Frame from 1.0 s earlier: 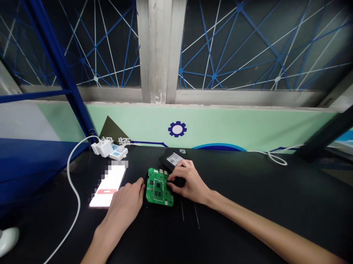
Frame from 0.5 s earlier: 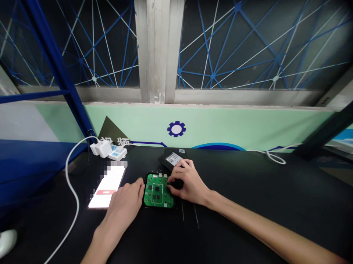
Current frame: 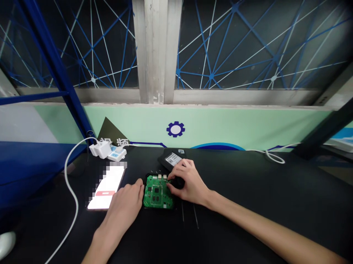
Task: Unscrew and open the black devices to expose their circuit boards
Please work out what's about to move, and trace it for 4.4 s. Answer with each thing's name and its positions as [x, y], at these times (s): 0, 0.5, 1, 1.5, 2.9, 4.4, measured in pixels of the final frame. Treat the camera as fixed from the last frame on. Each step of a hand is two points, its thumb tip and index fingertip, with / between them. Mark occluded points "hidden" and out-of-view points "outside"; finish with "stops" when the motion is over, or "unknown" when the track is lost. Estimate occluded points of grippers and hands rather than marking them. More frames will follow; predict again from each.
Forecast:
black device cover with white label: [172, 161] [172, 161] [172, 163] [169, 167] [162, 188] [162, 188]
left hand: [141, 185]/[141, 191] [141, 186]/[141, 191] [155, 197]/[148, 176] [155, 203]/[148, 176] [153, 203]/[149, 176] [152, 200]/[148, 176]
right hand: [169, 184]/[169, 181] [171, 172]/[176, 157] [172, 172]/[177, 157] [173, 183]/[176, 167] [171, 216]/[171, 185] [174, 213]/[169, 188]

